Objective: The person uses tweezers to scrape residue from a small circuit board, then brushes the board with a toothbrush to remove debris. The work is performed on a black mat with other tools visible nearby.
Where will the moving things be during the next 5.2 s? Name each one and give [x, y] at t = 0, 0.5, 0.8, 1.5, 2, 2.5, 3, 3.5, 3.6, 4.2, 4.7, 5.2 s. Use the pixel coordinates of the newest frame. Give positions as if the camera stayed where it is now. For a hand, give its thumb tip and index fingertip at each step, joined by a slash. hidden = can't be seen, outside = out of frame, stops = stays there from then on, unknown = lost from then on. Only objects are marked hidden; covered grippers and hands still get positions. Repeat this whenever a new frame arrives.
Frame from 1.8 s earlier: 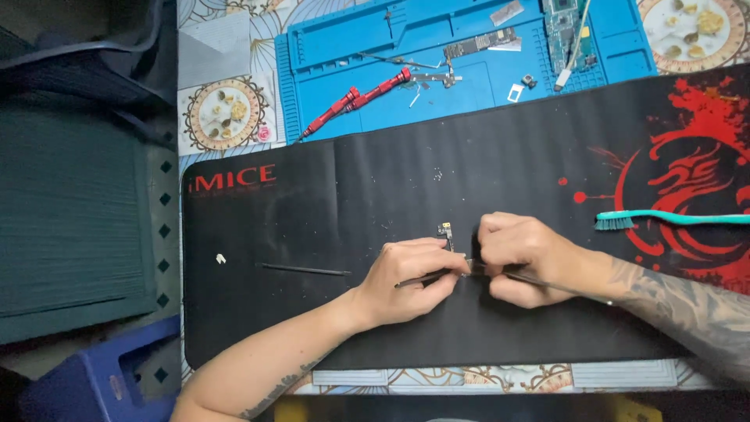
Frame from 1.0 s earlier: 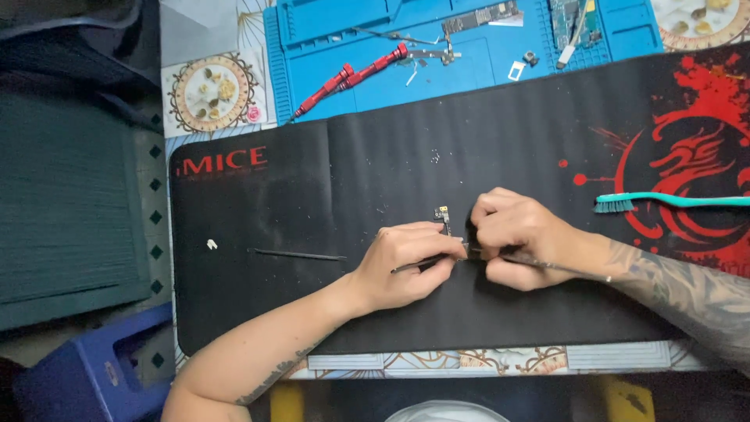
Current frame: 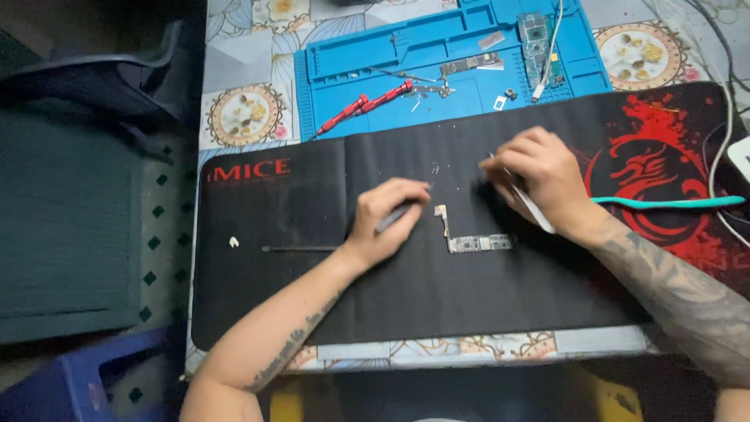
small L-shaped circuit board: [473, 243] [473, 243] [479, 243] [452, 253] [452, 257] [452, 257] [453, 258] [452, 258] [450, 259] [455, 234] [459, 225] [462, 252]
teal and white toothbrush: [659, 204] [659, 204] [641, 197] [545, 250] [535, 260] [517, 224] [516, 222] [513, 201] [510, 201] [528, 192] [503, 204] [523, 201]
silver perforated tweezers: [523, 197] [424, 173] stops
black curved tweezers: [398, 211] [399, 211] [400, 186] stops
left hand: [420, 199]/[431, 196] [390, 192]/[413, 185] [452, 250]/[451, 230] [469, 280]/[460, 211] [454, 289]/[452, 207] [448, 292]/[452, 199] [447, 292]/[458, 203] [441, 294]/[455, 223] [439, 290]/[456, 228] [438, 249]/[454, 228] [462, 296]/[454, 269] [461, 291]/[448, 275]
right hand: [492, 163]/[496, 169] [490, 168]/[485, 143] [624, 182]/[626, 161] [553, 254]/[531, 236] [527, 261]/[494, 256] [510, 231]/[484, 226] [509, 227]/[489, 221] [503, 190]/[522, 198] [489, 192]/[520, 200] [511, 172]/[539, 186] [480, 187]/[511, 198] [501, 183]/[530, 195]

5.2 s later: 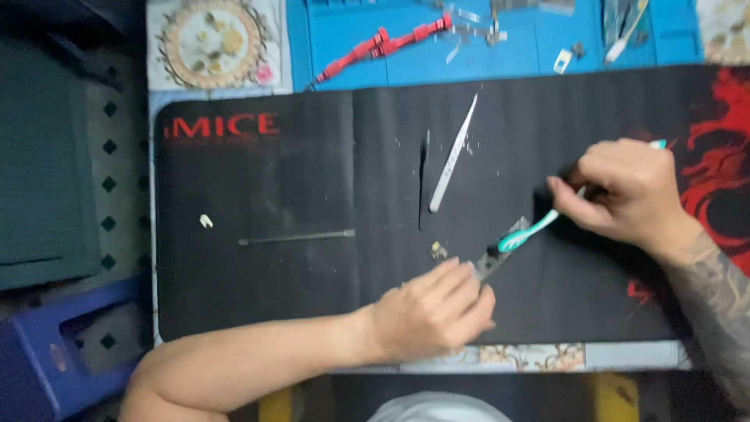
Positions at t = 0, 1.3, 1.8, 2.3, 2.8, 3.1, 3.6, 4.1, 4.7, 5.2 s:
small L-shaped circuit board: [493, 257] [493, 251] [497, 243] stops
teal and white toothbrush: [574, 199] [544, 229] [554, 216] [565, 203] [581, 186] [545, 221] [547, 219] [556, 209] [595, 179] [589, 186]
left hand: [498, 313]/[482, 291] [493, 322]/[487, 279] stops
right hand: [551, 175]/[587, 195] [515, 216]/[545, 221] [528, 197]/[558, 205] [540, 186]/[572, 195] [553, 169]/[590, 184] [521, 201]/[561, 214] [520, 201]/[554, 209] [528, 192]/[558, 201] [561, 159]/[603, 182] [553, 171]/[583, 186]

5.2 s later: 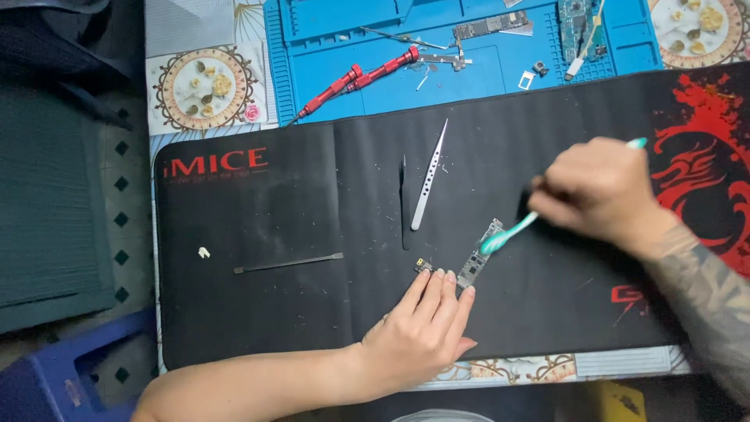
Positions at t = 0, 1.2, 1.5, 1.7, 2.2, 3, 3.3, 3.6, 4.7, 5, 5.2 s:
teal and white toothbrush: [558, 200] [523, 232] [548, 214] [525, 232] [519, 245] [571, 184] [518, 239] [520, 233] [569, 177] [529, 221] [560, 189]
right hand: [524, 188]/[553, 201] [495, 215]/[526, 224] [514, 197]/[549, 213] [493, 216]/[532, 227] [479, 234]/[518, 243] [539, 163]/[580, 185] [472, 243]/[527, 234] [477, 255]/[528, 232] [537, 163]/[568, 180] [495, 206]/[535, 220] [528, 175]/[560, 191]

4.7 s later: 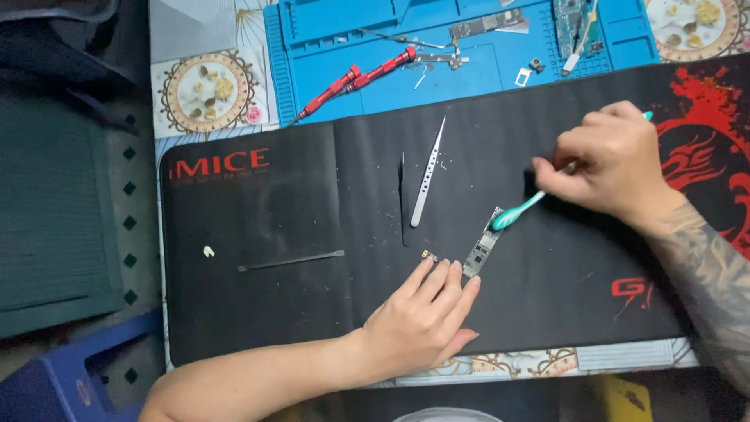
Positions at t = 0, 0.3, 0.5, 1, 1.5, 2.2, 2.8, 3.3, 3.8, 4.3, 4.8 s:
teal and white toothbrush: [567, 173] [527, 217] [558, 186] [563, 181] [544, 198] [582, 167] [600, 159] [593, 164] [584, 166] [548, 193] [532, 205]
right hand: [535, 161]/[565, 176] [493, 203]/[533, 216] [526, 172]/[558, 187] [531, 166]/[563, 181] [512, 180]/[544, 194] [547, 150]/[577, 165] [560, 143]/[590, 160] [552, 150]/[589, 165] [549, 153]/[582, 163] [515, 178]/[552, 190] [501, 187]/[534, 200]

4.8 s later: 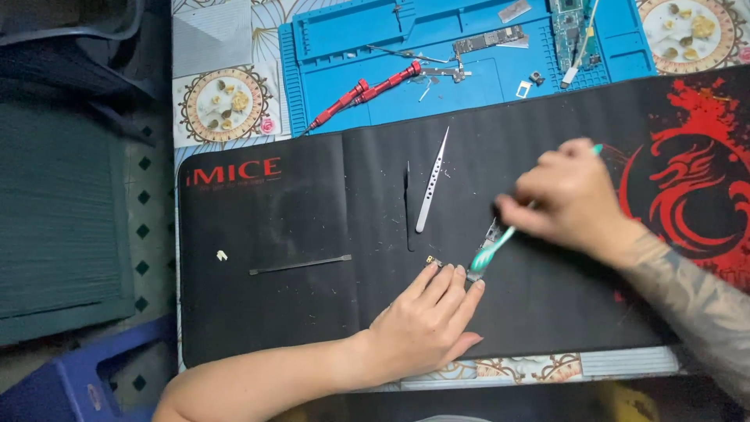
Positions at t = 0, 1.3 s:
small L-shaped circuit board: [485, 249] [472, 259]
teal and white toothbrush: [533, 211] [599, 148]
right hand: [503, 193]/[535, 206] [576, 118]/[593, 128]

